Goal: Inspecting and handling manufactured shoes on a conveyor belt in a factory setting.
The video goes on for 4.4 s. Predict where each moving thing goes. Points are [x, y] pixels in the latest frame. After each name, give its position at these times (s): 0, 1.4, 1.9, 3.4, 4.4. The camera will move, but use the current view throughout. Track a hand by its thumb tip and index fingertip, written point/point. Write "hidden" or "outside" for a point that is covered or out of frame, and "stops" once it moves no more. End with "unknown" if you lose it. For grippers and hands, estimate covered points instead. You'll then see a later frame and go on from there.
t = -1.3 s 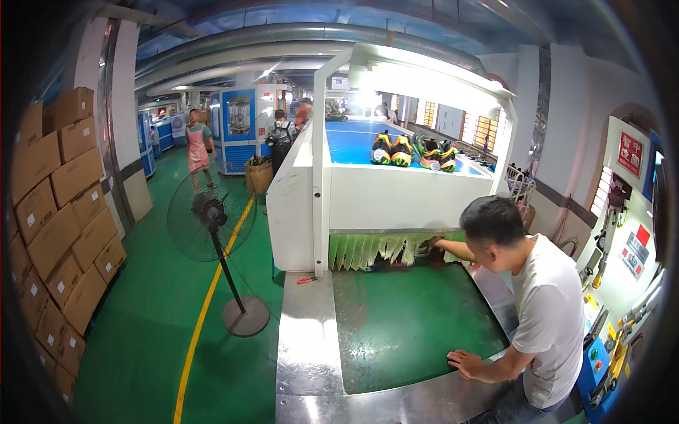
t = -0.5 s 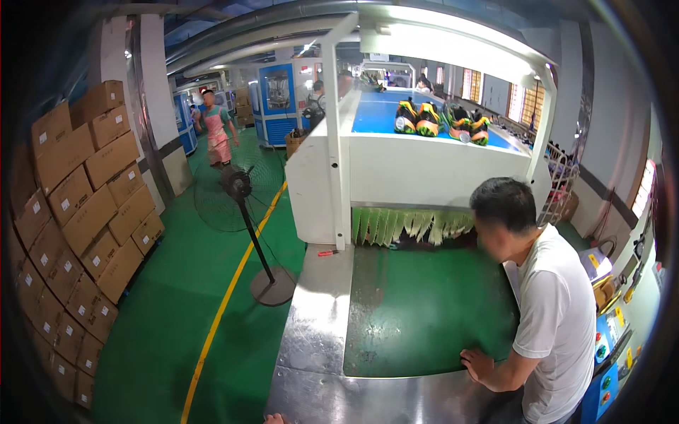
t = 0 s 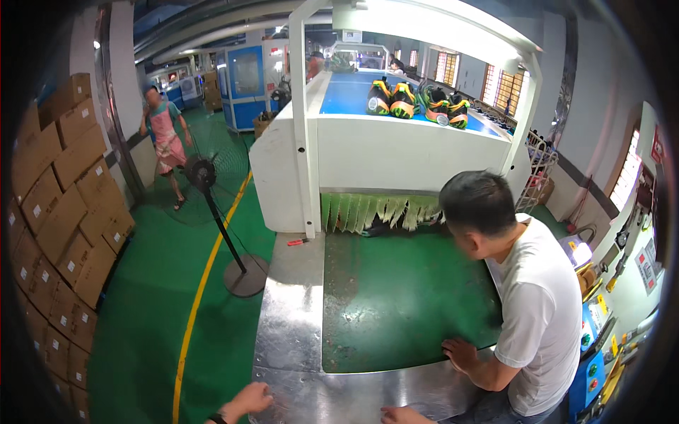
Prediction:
black, green and orange sneaker with round tag: [372, 230] [372, 230] [372, 230] [373, 292] [356, 378]
black, green and orange sneaker: hidden hidden hidden [381, 319] [390, 401]
left hand: [272, 398]/[266, 392] outside/[362, 423] [296, 418]/[294, 410] [294, 410]/[272, 389] outside/[315, 412]
right hand: [384, 419]/[384, 412] [371, 348]/[371, 346] [383, 352]/[381, 345] [381, 309]/[379, 293] [354, 405]/[362, 409]

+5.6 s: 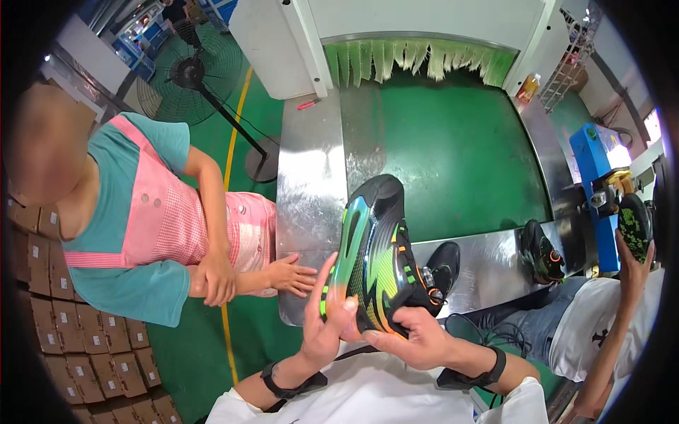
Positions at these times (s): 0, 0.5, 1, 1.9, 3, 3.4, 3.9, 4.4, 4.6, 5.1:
black, green and orange sneaker with round tag: [371, 258] [315, 289] [342, 337] [384, 282] [299, 316] [330, 316] [368, 314] [372, 295] [377, 290] [381, 295]
left hand: [350, 300]/[335, 257] [351, 321]/[333, 276] [356, 324]/[336, 283] [359, 301]/[337, 265] [307, 322]/[292, 280] [316, 353]/[287, 290] [325, 357]/[304, 281] [311, 310]/[316, 268] [315, 309]/[337, 286] [328, 302]/[336, 270]
right hand: [369, 341]/[368, 336] [367, 361]/[362, 352] [367, 335]/[372, 340] [382, 242]/[368, 242] [339, 352]/[346, 342] [341, 377]/[346, 369] [351, 380]/[355, 363] [330, 348]/[344, 335] [353, 366]/[362, 348] [360, 337]/[357, 320]

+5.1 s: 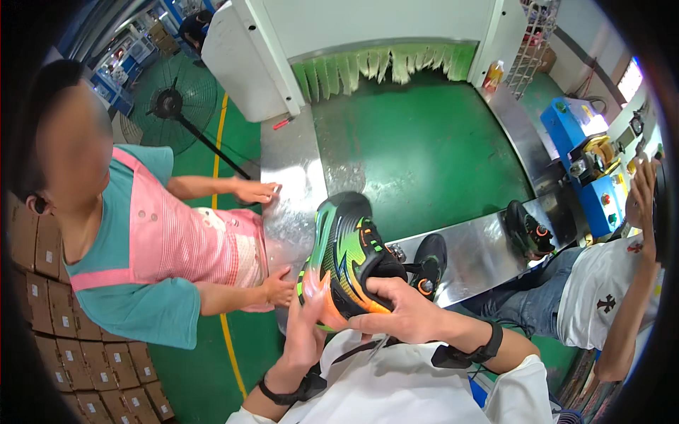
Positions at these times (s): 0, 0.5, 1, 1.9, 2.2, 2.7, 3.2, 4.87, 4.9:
black, green and orange sneaker with round tag: [348, 263] [351, 280] [354, 279] [330, 316] [326, 325] [327, 321] [362, 273] [373, 333] [373, 333]
black, green and orange sneaker: [428, 268] [428, 268] [428, 268] [428, 268] [428, 268] [428, 268] [428, 268] [305, 331] [305, 332]
left hand: [315, 294]/[321, 267] [318, 320]/[292, 270] [313, 303]/[292, 256] [336, 332]/[303, 294] [339, 339]/[286, 284] [340, 326]/[299, 300] [357, 327]/[342, 295] [299, 336]/[332, 322] [297, 334]/[330, 320]
right hand: [349, 323]/[345, 309] [358, 359]/[343, 333] [351, 335]/[347, 299] [349, 329]/[341, 318] [357, 308]/[346, 318] [355, 301]/[341, 291] [356, 315]/[361, 303] [354, 372]/[350, 320] [352, 371]/[349, 319]

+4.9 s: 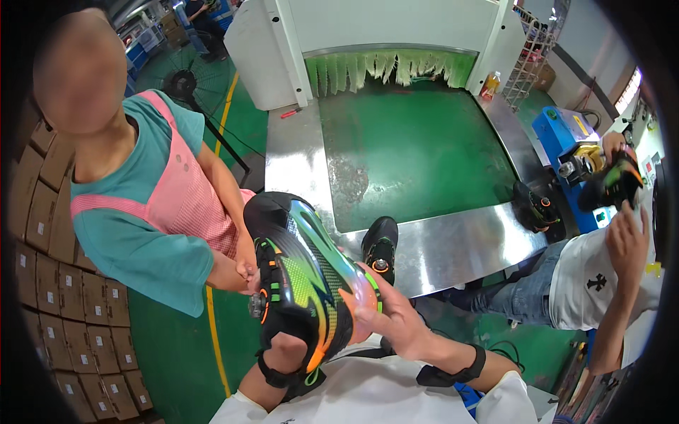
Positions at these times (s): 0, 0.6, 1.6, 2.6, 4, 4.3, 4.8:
black, green and orange sneaker: [310, 281] [374, 230] [316, 208] [353, 222] [381, 253] [377, 256] [378, 250]
left hand: [300, 287]/[333, 278] [310, 292]/[294, 268] [361, 289]/[352, 297] [356, 292]/[350, 269] [388, 294]/[376, 252] [390, 277]/[370, 253] [377, 254]/[375, 245]
right hand: [360, 314]/[354, 267] [411, 249]/[398, 230] [362, 267]/[364, 241] [376, 259]/[388, 224] [403, 271]/[397, 214] [400, 260]/[402, 210] [398, 262]/[396, 211]

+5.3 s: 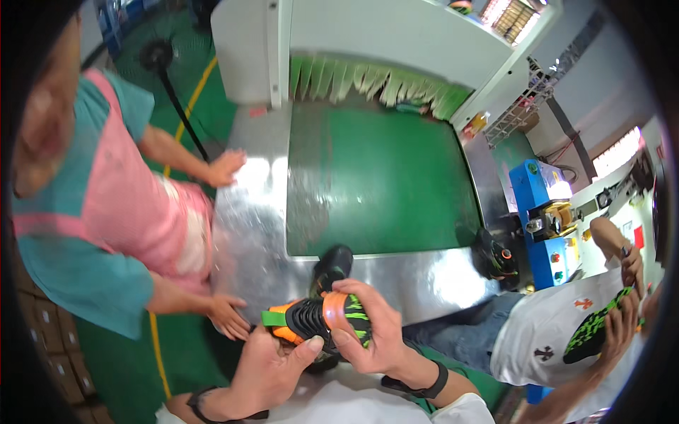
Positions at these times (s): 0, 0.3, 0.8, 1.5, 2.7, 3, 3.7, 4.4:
black, green and orange sneaker with round tag: [331, 269] [331, 269] [331, 269] [331, 269] [318, 355] [310, 364] [310, 286] [334, 286]
black, green and orange sneaker: [318, 322] [324, 324] [316, 333] [378, 287] [401, 353] [395, 360] [350, 298] [356, 284]
left hand: [330, 345]/[321, 315] [322, 354]/[315, 313] [321, 340]/[315, 317] [360, 337]/[372, 330] [308, 403]/[305, 369] [304, 412]/[310, 379] [304, 345]/[313, 333] [310, 331]/[306, 323]
right hand: [333, 333]/[347, 284] [348, 349]/[358, 287] [341, 354]/[350, 303] [376, 320]/[392, 301] [409, 388]/[432, 372] [403, 394]/[418, 375] [330, 342]/[342, 328] [332, 313]/[337, 311]

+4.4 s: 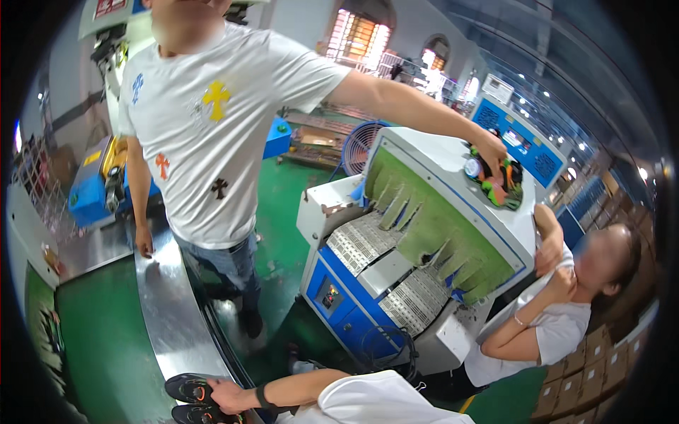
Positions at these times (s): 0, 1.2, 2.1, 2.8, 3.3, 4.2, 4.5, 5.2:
black, green and orange sneaker with round tag: [197, 416] [329, 179] [504, 197] hidden hidden hidden hidden hidden
black, green and orange sneaker: [194, 389] [366, 216] [519, 195] hidden hidden hidden hidden hidden
left hand: outside [241, 362]/[239, 341] [254, 365]/[251, 353] outside/[240, 421] [232, 423]/[223, 421] outside unknown
right hand: [226, 404]/[224, 400] [396, 216]/[392, 219] [539, 170]/[535, 162] unknown

